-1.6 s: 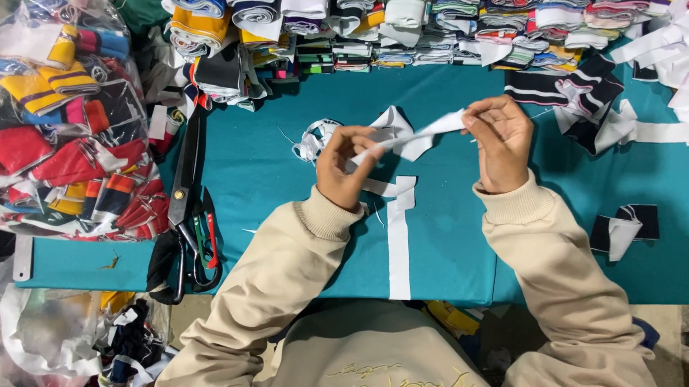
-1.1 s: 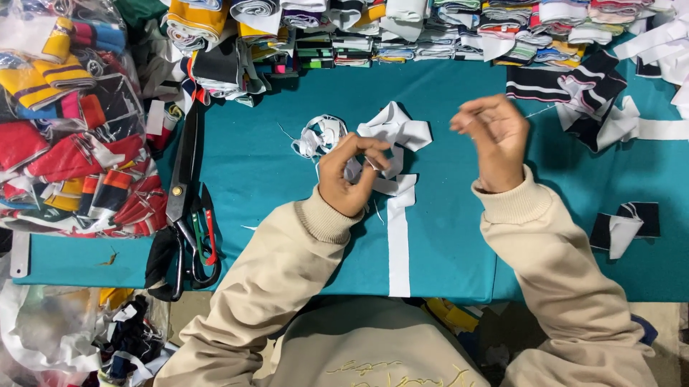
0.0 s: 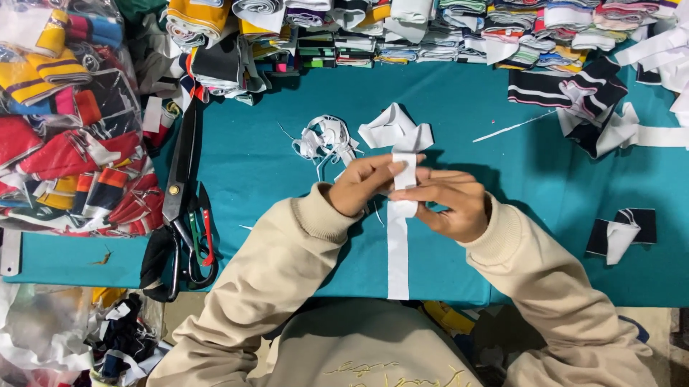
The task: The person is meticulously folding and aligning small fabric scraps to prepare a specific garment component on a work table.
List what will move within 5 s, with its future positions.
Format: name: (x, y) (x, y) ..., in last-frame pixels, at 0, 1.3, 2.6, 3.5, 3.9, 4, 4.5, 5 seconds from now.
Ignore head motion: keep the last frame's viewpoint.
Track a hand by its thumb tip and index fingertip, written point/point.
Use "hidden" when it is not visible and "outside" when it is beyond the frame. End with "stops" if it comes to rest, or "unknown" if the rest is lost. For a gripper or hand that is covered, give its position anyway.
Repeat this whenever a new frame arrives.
white fabric strip: (405, 159) (383, 142) (394, 159) (407, 156) (388, 143) (387, 143) (394, 152) (393, 158)
left hand: (401, 159)/(413, 166) (390, 152)/(383, 122) (392, 155)/(399, 133) (401, 169)/(406, 146) (380, 149)/(382, 126) (380, 148)/(382, 125) (385, 158)/(388, 138) (385, 150)/(402, 139)
right hand: (407, 199)/(397, 194) (410, 165)/(406, 152) (395, 194)/(393, 198) (411, 161)/(413, 154) (413, 157)/(416, 147) (411, 160)/(413, 151) (398, 168)/(393, 172) (390, 196)/(390, 199)

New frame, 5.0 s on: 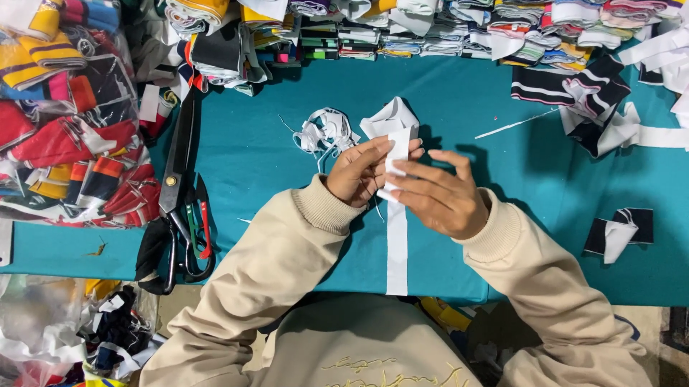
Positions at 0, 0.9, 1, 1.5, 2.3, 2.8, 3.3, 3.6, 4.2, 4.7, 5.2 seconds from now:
white fabric strip: (397, 154) (408, 152) (407, 151) (397, 156) (398, 156) (393, 155) (403, 156) (399, 154) (402, 155) (394, 148) (384, 140)
left hand: (388, 146)/(406, 135) (405, 166)/(408, 145) (404, 161)/(407, 142) (393, 153)/(399, 137) (392, 153)/(401, 141) (393, 147)/(404, 140) (405, 166)/(410, 148) (400, 163)/(406, 144) (409, 166)/(416, 137) (396, 160)/(406, 136) (390, 143)/(398, 125)
right hand: (394, 193)/(394, 196) (423, 153)/(417, 150) (420, 155)/(416, 150) (404, 166)/(411, 153) (400, 173)/(396, 182) (407, 182)/(395, 182) (413, 160)/(411, 151) (424, 150)/(425, 138) (450, 127)/(450, 130) (574, 79)/(570, 86) (472, 116)/(480, 106)

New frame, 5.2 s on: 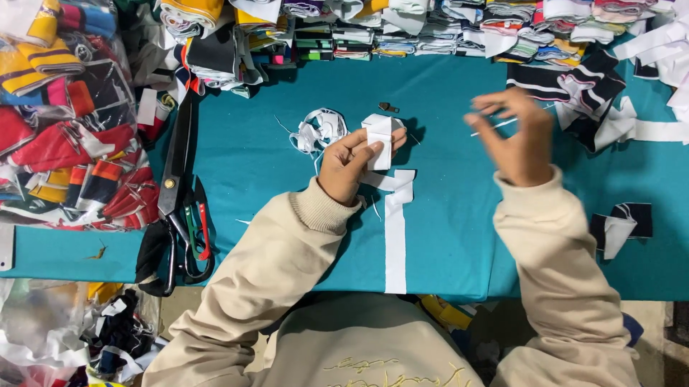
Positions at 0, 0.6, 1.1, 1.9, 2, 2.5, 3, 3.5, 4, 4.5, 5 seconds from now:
white fabric strip: (379, 140) (388, 149) (381, 148) (389, 157) (389, 157) (397, 158) (404, 155) (392, 158) (393, 159) (390, 163) (401, 157)
left hand: (385, 142)/(392, 125) (386, 144)/(399, 136) (378, 137)/(390, 140) (390, 148)/(409, 130) (390, 149)/(407, 131) (389, 155)/(402, 141) (408, 169)/(411, 148) (387, 144)/(399, 139) (390, 155)/(400, 153) (394, 145)/(408, 137) (403, 169)/(404, 148)
right hand: (466, 115)/(474, 104) (390, 169)/(398, 173) (407, 160)/(401, 153) (392, 187)/(381, 192) (393, 187)/(383, 193) (405, 168)/(396, 160) (410, 161)/(420, 151) (407, 163)/(396, 164) (398, 168)/(386, 175) (403, 180)/(392, 180) (404, 165)/(402, 149)

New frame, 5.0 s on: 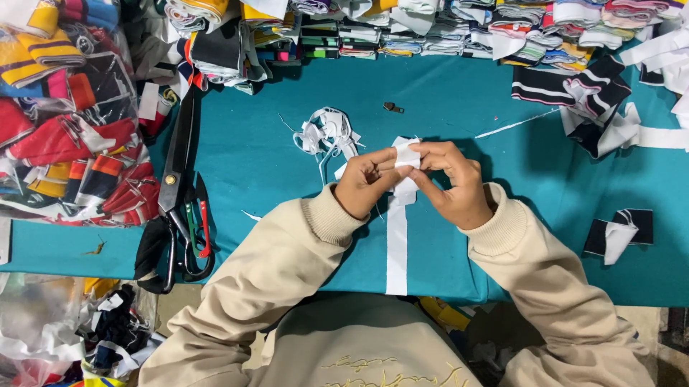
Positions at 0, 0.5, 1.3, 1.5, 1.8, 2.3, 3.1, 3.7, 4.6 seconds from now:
white fabric strip: (407, 158) (394, 158) (413, 161) (409, 161) (399, 159) (400, 162) (400, 162) (406, 177) (405, 173)
left hand: (408, 170)/(410, 149) (393, 153)/(400, 135) (399, 161)/(407, 150) (410, 169)/(414, 152) (386, 148)/(395, 141) (396, 153)/(403, 144) (404, 161)/(407, 144) (410, 177)/(414, 150) (404, 171)/(406, 122)
right hand: (410, 167)/(409, 151) (412, 164)/(403, 164) (424, 158)/(417, 155) (417, 160)/(413, 152) (424, 158)/(416, 152) (419, 165)/(404, 176) (424, 173)/(412, 166) (418, 161)/(418, 161) (411, 166)/(411, 156)

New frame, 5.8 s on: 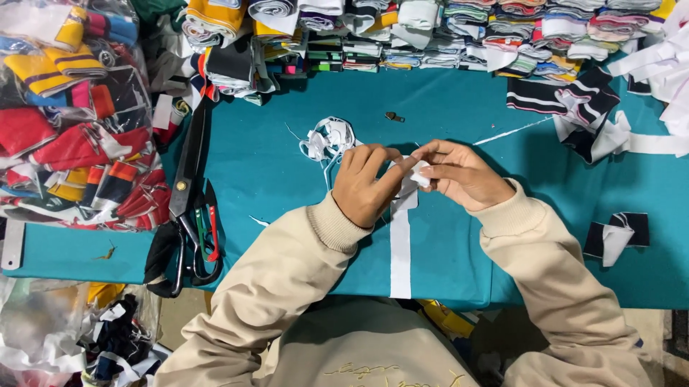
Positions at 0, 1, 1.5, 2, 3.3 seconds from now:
white fabric strip: (401, 224) (401, 224) (401, 224) (401, 224) (412, 142)
left hand: (409, 169)/(414, 162) (383, 177)/(401, 160) (383, 175)/(403, 162) (362, 144)/(367, 133) (394, 161)/(399, 148)

